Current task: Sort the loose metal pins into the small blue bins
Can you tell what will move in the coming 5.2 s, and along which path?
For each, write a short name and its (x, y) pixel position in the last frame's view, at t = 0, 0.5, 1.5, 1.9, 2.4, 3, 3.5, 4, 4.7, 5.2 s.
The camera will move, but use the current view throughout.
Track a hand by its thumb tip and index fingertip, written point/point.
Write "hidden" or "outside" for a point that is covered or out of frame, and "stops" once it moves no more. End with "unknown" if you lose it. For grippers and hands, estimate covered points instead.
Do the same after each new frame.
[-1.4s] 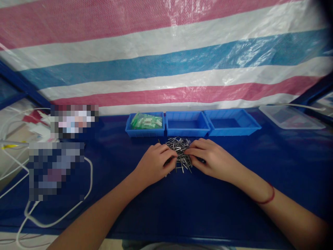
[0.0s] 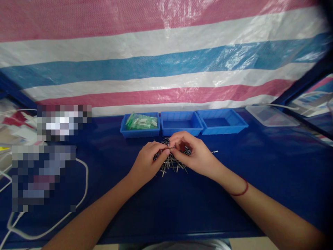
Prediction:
thin metal pin: (170, 149) (170, 152) (170, 148) (188, 126) (186, 124) stops
left hand: (167, 152)/(169, 152) (173, 156)/(173, 157) (169, 153)/(169, 152) (181, 169)/(186, 161) (182, 168)/(188, 167) (184, 166)/(188, 166) (183, 163)/(182, 163) (182, 158)/(182, 158) (175, 150)/(174, 147) (177, 153)/(178, 153)
right hand: (173, 151)/(170, 144) (172, 155)/(171, 153) (176, 150)/(171, 151) (193, 125)/(194, 122) (185, 140)/(182, 134) (182, 143)/(178, 140) (182, 144)/(178, 140) (182, 144)/(178, 142) (179, 147)/(177, 148) (178, 150)/(176, 149)

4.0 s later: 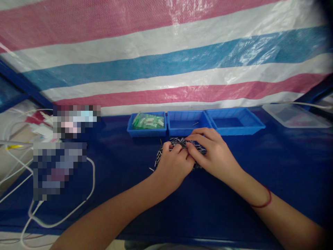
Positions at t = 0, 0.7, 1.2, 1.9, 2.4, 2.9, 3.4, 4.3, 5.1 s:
thin metal pin: hidden (183, 145) (181, 148) (182, 146) (185, 144) (198, 120) (196, 122) stops
left hand: (190, 159)/(190, 159) (182, 150)/(182, 148) (185, 153)/(185, 153) (180, 149)/(180, 147) (177, 146)/(175, 140) (179, 158)/(184, 159) (190, 165)/(186, 164) (190, 157)/(187, 156) (181, 147)/(182, 146)
right hand: (190, 145)/(186, 142) (186, 148)/(184, 149) (185, 150)/(184, 150) (188, 148)/(182, 147) (190, 142)/(187, 149) (202, 128)/(200, 129) (193, 143)/(189, 143) (190, 146)/(187, 147) (184, 147)/(181, 151)

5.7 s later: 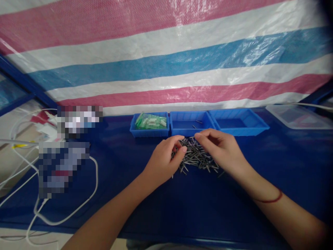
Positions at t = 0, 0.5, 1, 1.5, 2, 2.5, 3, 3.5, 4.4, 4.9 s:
thin metal pin: (193, 138) (196, 126) (197, 128) (197, 128) (197, 128) (197, 128) (197, 128) hidden hidden hidden
thin metal pin: hidden hidden hidden (185, 146) (186, 145) (185, 145) (195, 136) (192, 127) (192, 127) hidden
left hand: (185, 149)/(185, 139) (192, 164)/(191, 161) (191, 162)/(190, 162) (182, 148)/(183, 148) (183, 148)/(184, 145) (181, 147)/(183, 146) (185, 151)/(187, 142) (201, 181)/(199, 177) (198, 174)/(197, 175) (188, 153)/(189, 152)
right hand: (196, 135)/(199, 144) (204, 127)/(200, 130) (194, 140)/(191, 144) (190, 147)/(185, 146) (186, 149)/(183, 153) (189, 149)/(189, 147) (199, 139)/(199, 137) (200, 134)/(199, 123) (196, 141)/(194, 132) (189, 148)/(186, 152)

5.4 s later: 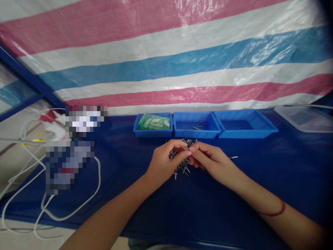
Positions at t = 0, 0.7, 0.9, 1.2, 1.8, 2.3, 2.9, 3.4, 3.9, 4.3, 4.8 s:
thin metal pin: (188, 149) (189, 148) (190, 148) (193, 139) (197, 128) (197, 128) (197, 128) hidden hidden hidden hidden
left hand: (189, 153)/(187, 147) (187, 150)/(186, 149) (188, 152)/(189, 153) (182, 147)/(186, 141) (183, 148)/(187, 146) (194, 163)/(195, 156) (193, 156)/(192, 155) (190, 153)/(189, 154) (193, 156)/(191, 158) (195, 156)/(189, 157) (188, 151)/(184, 153)
right hand: (189, 149)/(190, 161) (191, 151)/(193, 150) (193, 152)/(195, 150) (197, 143)/(198, 142) (202, 134)/(203, 125) (196, 142)/(196, 134) (202, 137)/(198, 144) (191, 152)/(192, 151) (194, 153)/(189, 151) (194, 155)/(188, 152) (193, 154)/(190, 157)

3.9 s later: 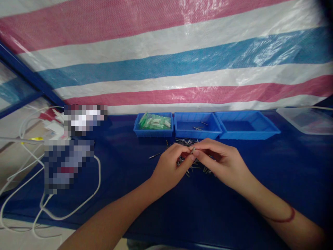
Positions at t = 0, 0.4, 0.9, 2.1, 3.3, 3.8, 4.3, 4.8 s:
thin metal pin: hidden hidden hidden hidden (188, 148) (189, 152) (197, 123) (187, 122)
left hand: (194, 156)/(192, 158) (196, 157)/(190, 158) (188, 151)/(185, 153) (189, 176)/(189, 176) (187, 152)/(186, 151) (188, 153)/(190, 156) (180, 151)/(183, 152) (189, 162)/(186, 161)
right hand: (195, 154)/(190, 152) (196, 156)/(189, 153) (194, 155)/(191, 158) (196, 148)/(191, 149) (188, 153)/(187, 163) (192, 156)/(197, 161) (204, 124)/(206, 118) (196, 150)/(190, 143)

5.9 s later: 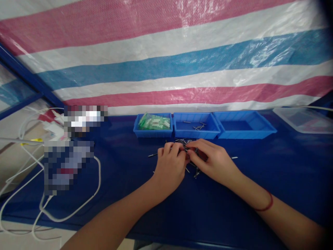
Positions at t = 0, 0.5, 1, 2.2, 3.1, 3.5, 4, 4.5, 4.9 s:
thin metal pin: hidden hidden hidden (188, 150) (189, 148) (201, 123) hidden hidden hidden
left hand: (188, 159)/(186, 157) (191, 161)/(188, 159) (189, 164)/(189, 158) (189, 153)/(192, 151) (186, 150)/(186, 150) (185, 150)/(188, 148) (188, 165)/(187, 163) (183, 150)/(184, 152) (191, 154)/(190, 156)
right hand: (191, 152)/(186, 150) (191, 152)/(186, 151) (189, 154)/(184, 156) (191, 152)/(188, 149) (192, 152)/(188, 152) (211, 125)/(201, 129) (205, 132)/(200, 140) (193, 148)/(191, 148) (191, 151)/(189, 151)

